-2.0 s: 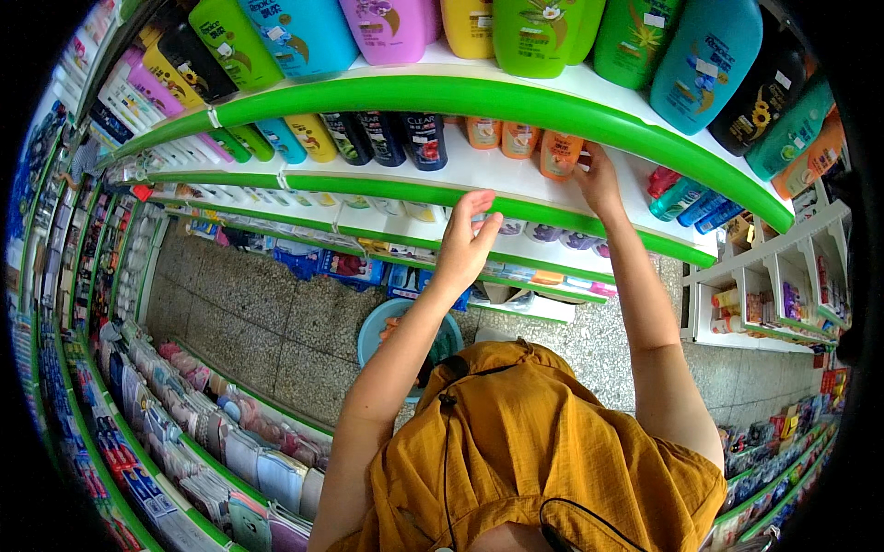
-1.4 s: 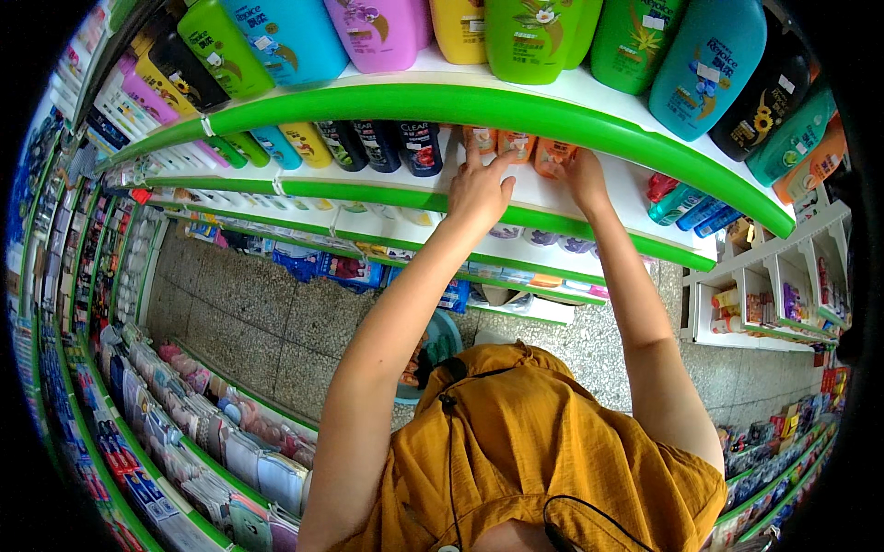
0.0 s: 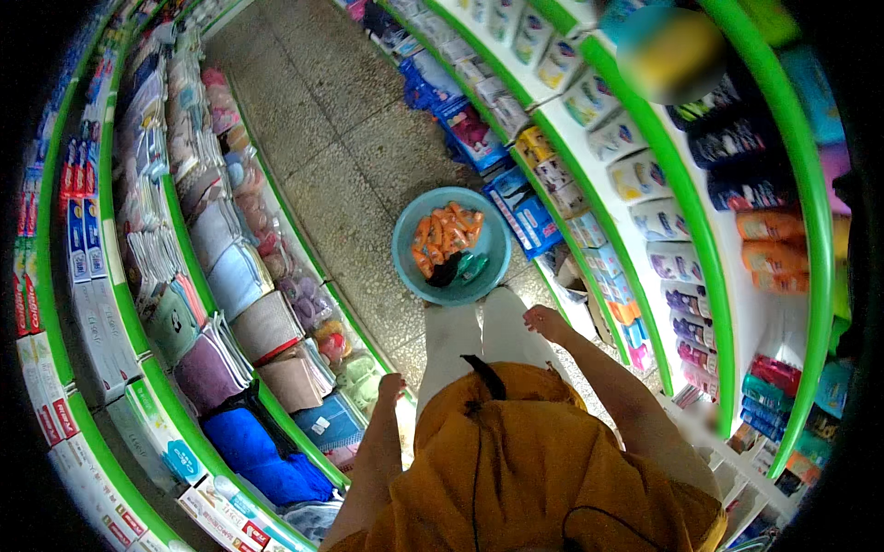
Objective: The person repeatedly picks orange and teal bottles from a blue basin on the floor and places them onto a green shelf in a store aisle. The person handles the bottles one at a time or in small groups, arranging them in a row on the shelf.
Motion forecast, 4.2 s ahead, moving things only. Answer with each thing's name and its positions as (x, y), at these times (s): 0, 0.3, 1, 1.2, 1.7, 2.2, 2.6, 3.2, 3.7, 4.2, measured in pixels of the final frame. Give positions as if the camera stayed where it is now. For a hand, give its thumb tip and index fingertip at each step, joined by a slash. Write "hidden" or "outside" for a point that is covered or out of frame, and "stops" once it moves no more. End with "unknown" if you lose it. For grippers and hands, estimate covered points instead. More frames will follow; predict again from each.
orange shampoo bottle: hidden hidden (460, 212) (460, 212) (464, 216) (459, 228) (459, 231) (465, 266) (481, 264) (456, 275)
orange shampoo bottle: hidden hidden (434, 228) (434, 228) (437, 227) (440, 234) (448, 236) (438, 272) (442, 274) (436, 280)
orange shampoo bottle: hidden hidden (452, 231) (452, 231) (452, 231) (454, 237) (461, 250) (460, 275) (460, 275) hidden
left hand: (398, 371)/(399, 373) (406, 364)/(411, 365) (435, 281)/(431, 283) (441, 263)/(435, 262) (444, 237)/(435, 238) (451, 242)/(446, 243) (461, 244)/(457, 244) (454, 282)/(453, 283) (451, 289)/(448, 292) (447, 284)/(449, 285)
right hand: (526, 316)/(528, 319) (519, 307)/(521, 312) (492, 246)/(497, 244) (479, 226)/(487, 225) (466, 227)/(469, 217) (461, 240)/(465, 231) (458, 241)/(464, 234) (466, 277)/(468, 273) (481, 277)/(483, 273) (461, 289)/(461, 282)

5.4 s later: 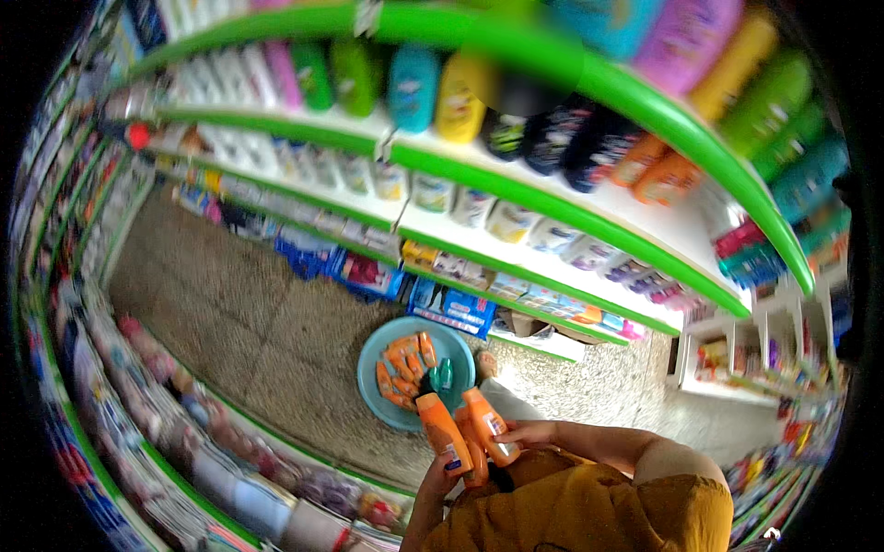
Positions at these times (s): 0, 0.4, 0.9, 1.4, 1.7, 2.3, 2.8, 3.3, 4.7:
orange shampoo bottle: (489, 425) (659, 300) (679, 217) (652, 203) (652, 199) (674, 196) (674, 196) (674, 196) hidden
orange shampoo bottle: (443, 432) (447, 374) (494, 336) (507, 339) (512, 337) (549, 307) (601, 282) (570, 282) (600, 239)
orange shampoo bottle: (472, 453) (476, 390) (520, 359) (535, 360) (539, 357) (575, 332) (645, 310) (692, 222) (690, 198)
left hand: (447, 452)/(456, 440) (453, 400)/(456, 383) (499, 369)/(499, 350) (516, 372)/(515, 357) (521, 372)/(518, 353) (558, 348)/(548, 320) (617, 318)/(607, 281) (578, 319)/(568, 294) (614, 279)/(600, 245)
right hand: (495, 437)/(481, 433) (646, 325)/(637, 299) (675, 220)/(679, 199) (651, 206)/(664, 190) (651, 198)/(659, 187) (672, 229)/(677, 210) (648, 321)/(631, 298) (695, 212)/(691, 196) (666, 216)/(674, 203)

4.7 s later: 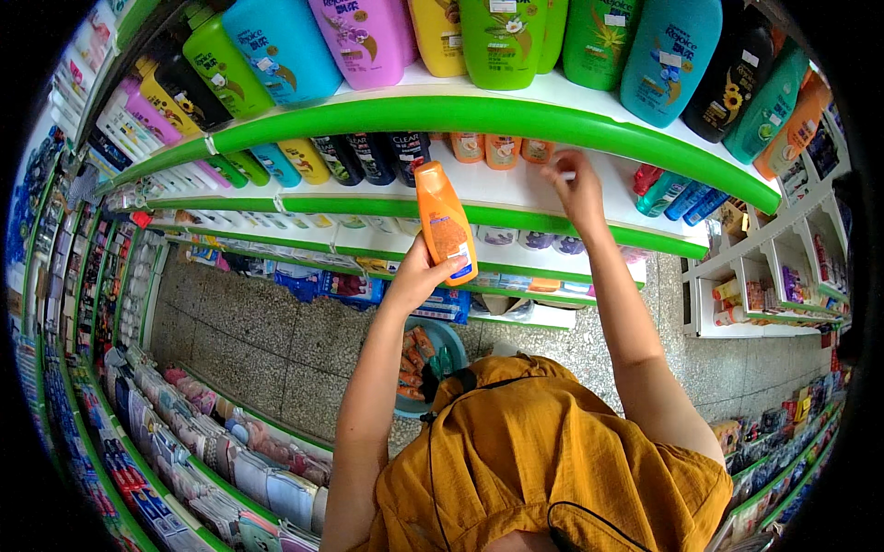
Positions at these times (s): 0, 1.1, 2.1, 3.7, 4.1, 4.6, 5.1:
orange shampoo bottle: (445, 224) (466, 149) (463, 151) (462, 148) (464, 144) stops
left hand: (465, 257)/(455, 227) (487, 206)/(471, 163) (488, 195)/(485, 168) (487, 191)/(476, 167) (486, 187)/(476, 163) (490, 176)/(476, 147) (504, 166)/(490, 136)
right hand: (544, 173)/(556, 155) (477, 157)/(489, 134) (497, 187)/(487, 158) (505, 151)/(518, 163) (511, 149)/(520, 158) (536, 154)/(545, 137) (547, 148)/(553, 135)

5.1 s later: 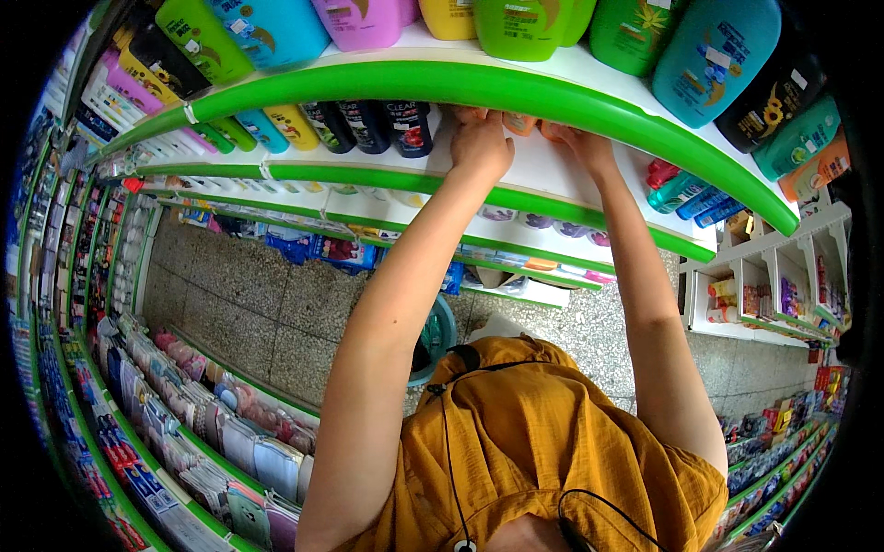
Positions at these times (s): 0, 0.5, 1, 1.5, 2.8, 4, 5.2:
orange shampoo bottle: (519, 123) (519, 123) (525, 120) (527, 111) (591, 75) hidden hidden
orange shampoo bottle: hidden hidden hidden hidden (363, 343) (380, 342) (415, 388)
orange shampoo bottle: hidden hidden hidden hidden (396, 314) (408, 314) (425, 344)
left hand: (506, 141)/(492, 107) (516, 136)/(504, 104) (522, 148)/(508, 108) (541, 162)/(534, 123) (388, 415)/(394, 416) (392, 353)/(382, 355) (420, 392)/(427, 393)
right hand: (554, 125)/(562, 112) (563, 124)/(566, 116) (563, 122)/(569, 110) (587, 136)/(599, 112) (516, 345)/(521, 349) (408, 315)/(400, 303) (442, 349)/(444, 352)

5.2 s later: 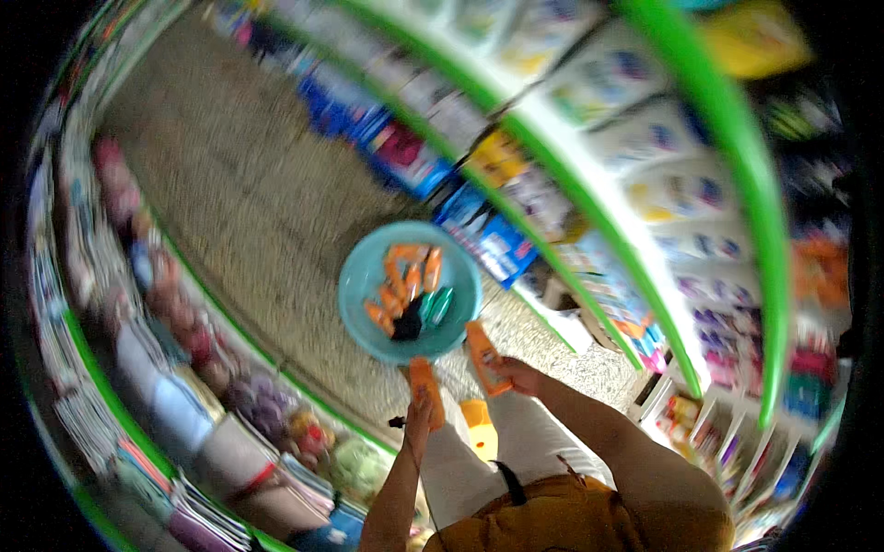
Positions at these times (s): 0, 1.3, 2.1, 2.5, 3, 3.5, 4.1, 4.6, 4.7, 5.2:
orange shampoo bottle: (425, 392) (778, 257) (784, 262) (820, 286) stops
orange shampoo bottle: (486, 357) (803, 313) (800, 302) (820, 313) stops
left hand: (428, 398)/(427, 396) (789, 277)/(791, 234) (785, 257)/(785, 235) (791, 294)/(800, 257) (384, 412)/(382, 413) (402, 390)/(396, 389) (394, 325)/(381, 328) (398, 317)/(392, 322) (396, 312)/(390, 318) (395, 312)/(390, 311)
right hand: (492, 365)/(482, 364) (789, 294)/(793, 280) (777, 281)/(785, 274) (793, 307)/(802, 303) (568, 381)/(563, 380) (482, 331)/(484, 332) (402, 283)/(409, 271) (400, 299)/(403, 293) stops

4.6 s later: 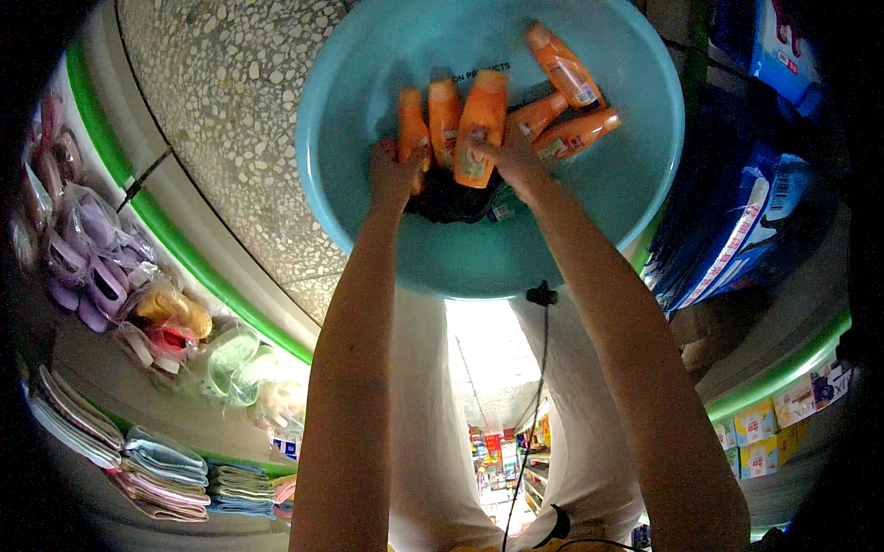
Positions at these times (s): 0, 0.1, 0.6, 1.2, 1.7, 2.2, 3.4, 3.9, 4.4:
orange shampoo bottle: (412, 138) (411, 137) (432, 171) outside hidden hidden hidden hidden hidden
orange shampoo bottle: (479, 128) (473, 130) (515, 155) outside hidden hidden hidden hidden hidden
orange shampoo bottle: (443, 121) (442, 121) (464, 123) outside hidden hidden hidden hidden hidden
left hand: (425, 149)/(405, 145) (431, 142)/(409, 137) (451, 176)/(434, 154) outside unknown
right hand: (467, 134)/(476, 121) (459, 138)/(467, 121) (490, 173)/(496, 135) outside unknown

